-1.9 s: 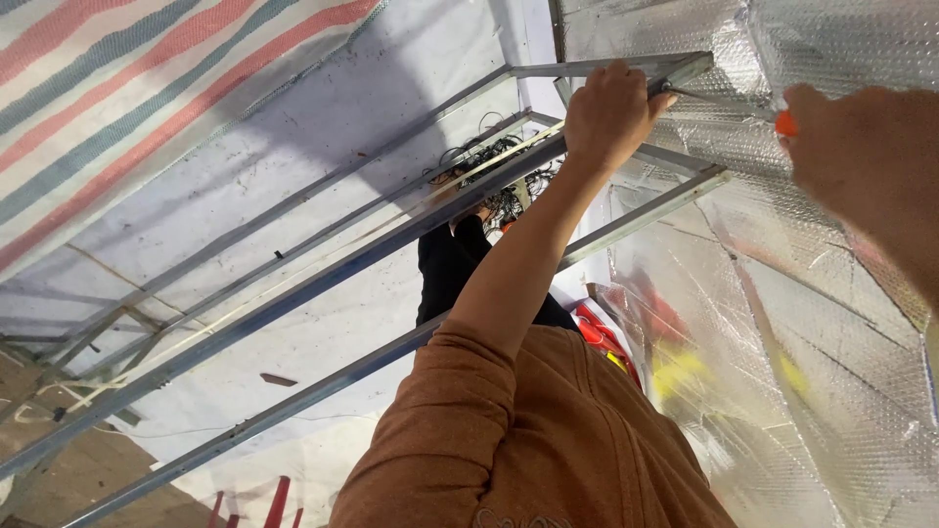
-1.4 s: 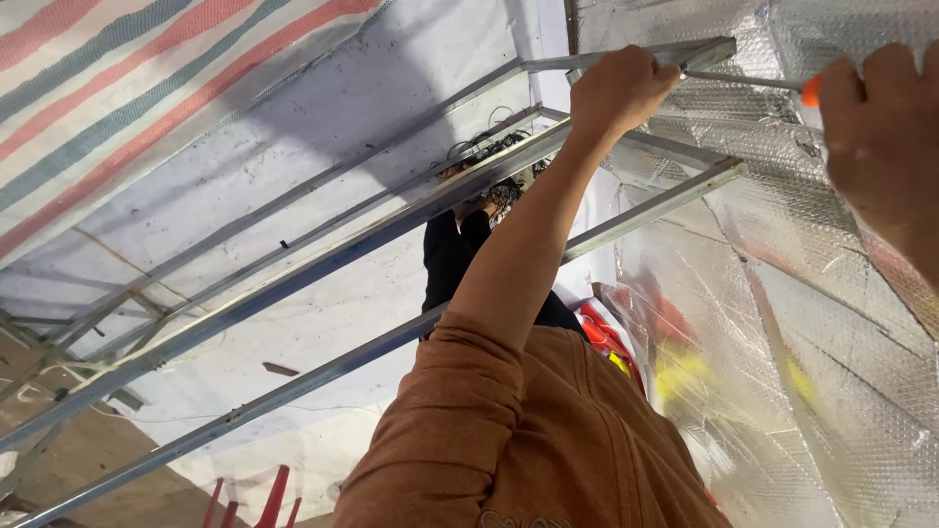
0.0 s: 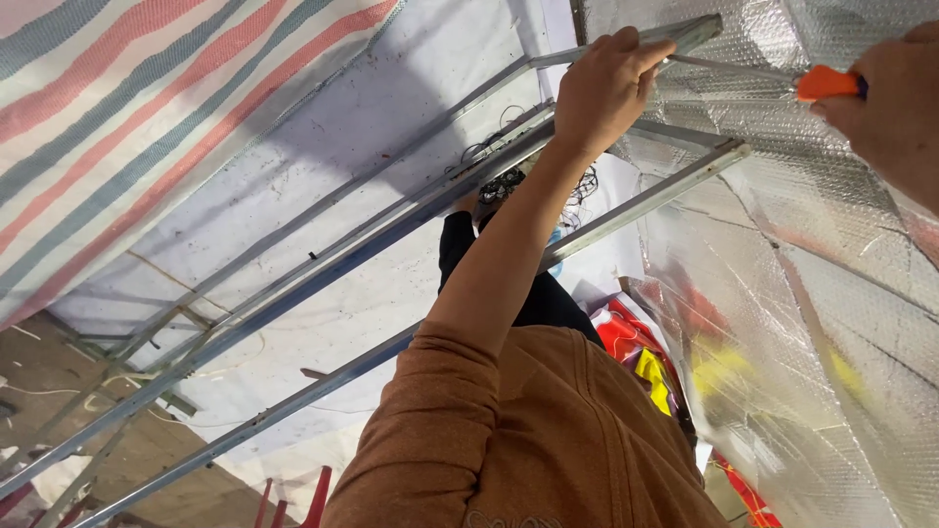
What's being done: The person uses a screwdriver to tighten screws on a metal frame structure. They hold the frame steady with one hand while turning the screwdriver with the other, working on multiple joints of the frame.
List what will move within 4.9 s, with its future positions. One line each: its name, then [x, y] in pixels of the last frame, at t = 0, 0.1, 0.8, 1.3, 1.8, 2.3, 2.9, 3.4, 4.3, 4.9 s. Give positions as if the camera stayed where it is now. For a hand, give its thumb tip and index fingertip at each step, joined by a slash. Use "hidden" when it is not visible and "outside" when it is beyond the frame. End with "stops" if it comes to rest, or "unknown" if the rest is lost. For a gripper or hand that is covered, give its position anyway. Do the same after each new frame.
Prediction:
screwdriver with orange and blue handle: [810, 84] [803, 84] [798, 63] [804, 66] [790, 70] [795, 56] [794, 57] [790, 58] [807, 47] [791, 45]
left hand: [648, 62]/[669, 44] [644, 67]/[668, 44] [646, 61]/[665, 37] [639, 60]/[658, 34] [641, 54]/[660, 32] [644, 55]/[666, 35] [651, 56]/[671, 35] [652, 55]/[670, 36] [683, 38]/[674, 37] [649, 40]/[668, 31]
right hand: [808, 103]/[861, 116] [808, 107]/[862, 87] [790, 71]/[836, 75] [814, 94]/[837, 24] [793, 68]/[847, 103] [779, 74]/[880, 66] [843, 46]/[851, 74] [778, 77]/[842, 44] [860, 7]/[882, 48] [835, 29]/[833, 8]

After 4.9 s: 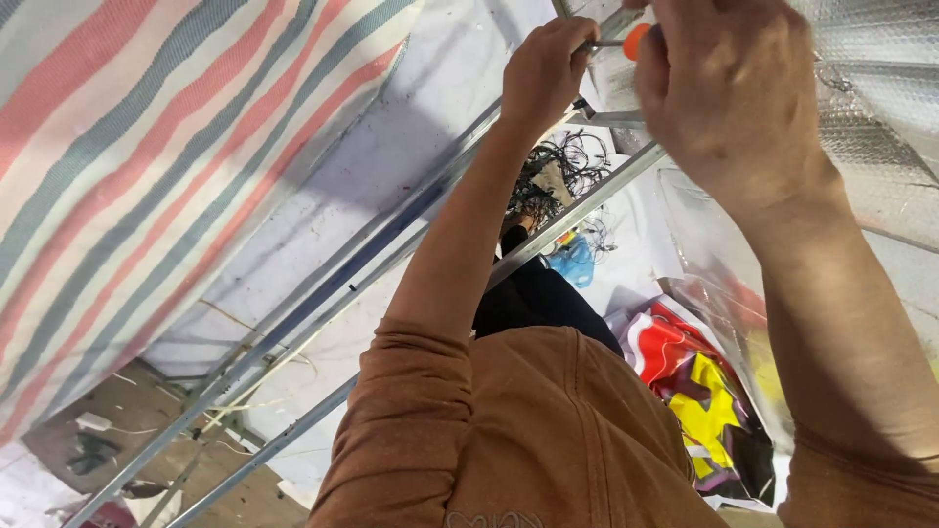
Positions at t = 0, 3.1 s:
long metal tube frame: [396, 271] [460, 256]

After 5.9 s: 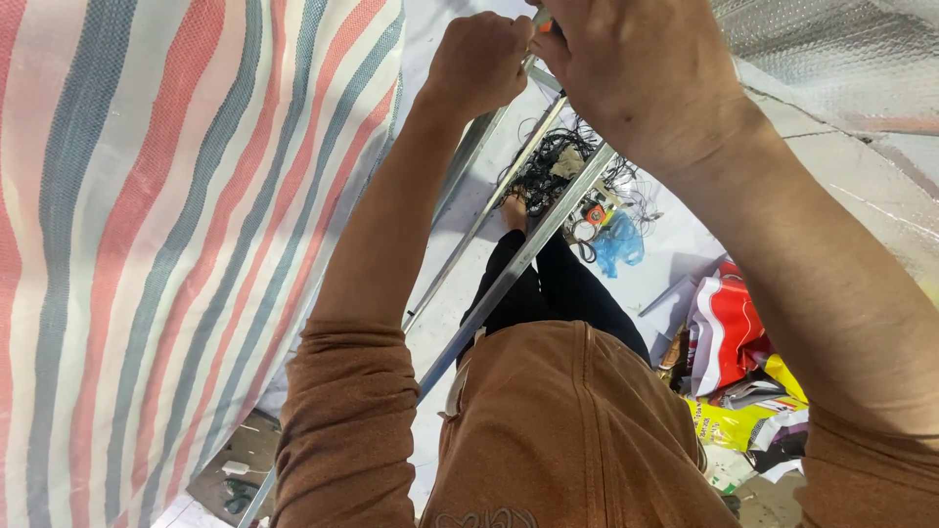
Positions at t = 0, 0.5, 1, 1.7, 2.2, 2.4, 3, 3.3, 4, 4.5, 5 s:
screwdriver with orange and blue handle: hidden hidden hidden [653, 94] [619, 131] [607, 140] [587, 158] [579, 170] [563, 171] [565, 167] [570, 152]
long metal tube frame: [469, 249] [471, 246] [474, 238] [475, 246] [474, 239] [472, 239] [465, 236] [467, 236] [463, 234] stops
left hand: [512, 64]/[514, 44] [514, 63]/[508, 44] [510, 65]/[506, 53] [499, 68]/[507, 49] [497, 68]/[500, 51] [497, 69]/[501, 50] [485, 69]/[490, 53] [483, 69]/[490, 57] [476, 62]/[487, 53] [479, 64]/[483, 42] [476, 62]/[478, 38]

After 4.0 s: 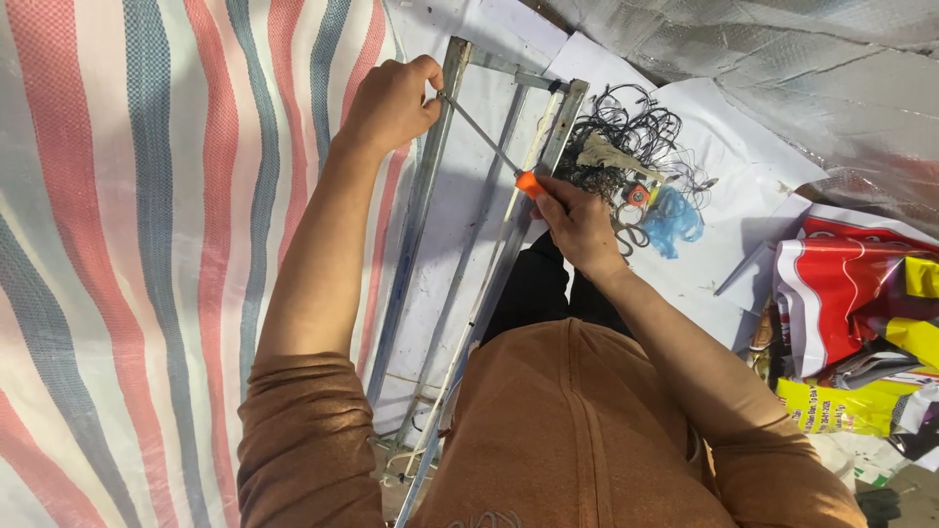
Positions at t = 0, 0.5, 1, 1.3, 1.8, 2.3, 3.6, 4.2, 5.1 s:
screwdriver with orange and blue handle: [527, 182] [530, 177] [519, 165] [561, 177] [607, 198] [754, 204] [900, 201] [909, 186] [911, 180]
left hand: [428, 102]/[436, 90] [433, 101]/[431, 81] [429, 100]/[428, 78] [425, 97]/[427, 80] [437, 102]/[421, 94] [435, 89]/[423, 100] [438, 107]/[434, 99] [434, 96]/[420, 101] [430, 110]/[424, 100]
right hand: [539, 195]/[536, 175] [537, 192]/[535, 176] [529, 177]/[516, 178] [570, 190]/[557, 193] [617, 213]/[601, 215] [758, 223]/[741, 214] [904, 227]/[886, 220] [915, 213]/[889, 199] [921, 206]/[893, 190]

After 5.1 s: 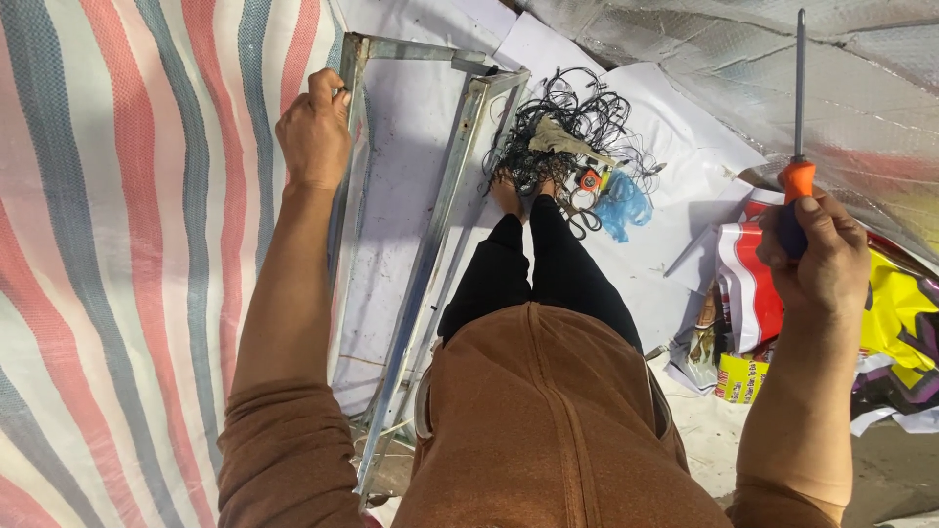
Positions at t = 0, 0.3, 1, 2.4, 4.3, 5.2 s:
screwdriver with orange and blue handle: [798, 175] [794, 172] [780, 163] [496, 82] hidden [687, 126]
long metal tube frame: [390, 246] [393, 246] [400, 248] [401, 263] [394, 271] [419, 256]
left hand: [344, 95]/[334, 85] [349, 101]/[340, 87] [350, 93]/[343, 91] [378, 95]/[368, 88] [376, 88]/[365, 89] [382, 91]/[354, 96]
right hand: [804, 201]/[784, 184] [800, 197]/[784, 186] [784, 189]/[769, 173] [512, 96]/[502, 68] unknown

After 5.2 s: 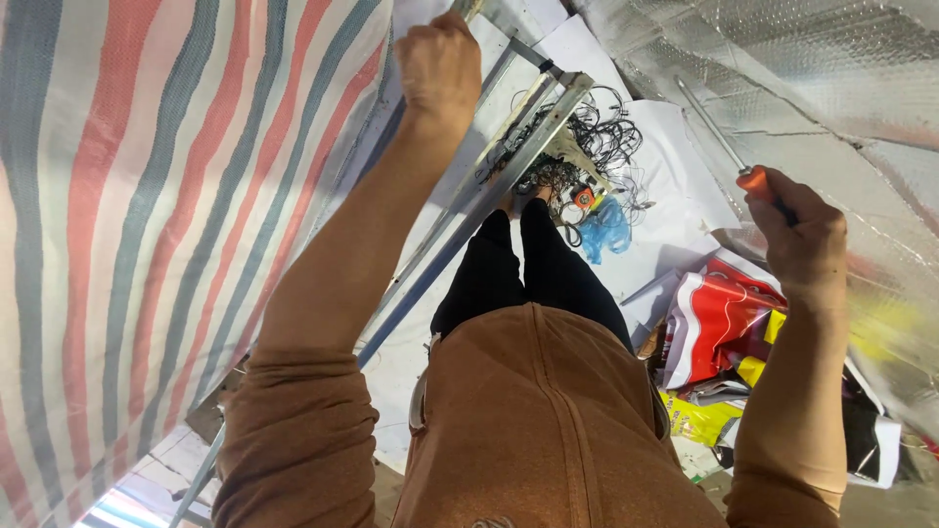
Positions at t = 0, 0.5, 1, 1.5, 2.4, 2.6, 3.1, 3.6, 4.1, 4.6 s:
screwdriver with orange and blue handle: [753, 179] [817, 207] [767, 197] [761, 221] [761, 222] [762, 227] [762, 235] [761, 244] [754, 239] [752, 240]
long metal tube frame: [437, 227] [427, 210] [425, 225] [423, 223] [418, 217] [417, 215] stops
left hand: [453, 43]/[423, 37] [433, 32]/[422, 32] [451, 44]/[426, 31] [437, 39]/[427, 17] [426, 48]/[424, 33] [427, 37]/[419, 30] [425, 34]/[414, 34] [416, 13]/[414, 40] [439, 46]/[414, 34] [434, 17]/[423, 46]
right hand: [759, 203]/[748, 183] [812, 235]/[814, 205] [772, 223]/[769, 196] [767, 245]/[765, 219] [767, 246]/[764, 219] [767, 249]/[763, 223] [756, 255]/[758, 233] [761, 265]/[763, 236] [752, 259]/[750, 240] [746, 258]/[745, 253]

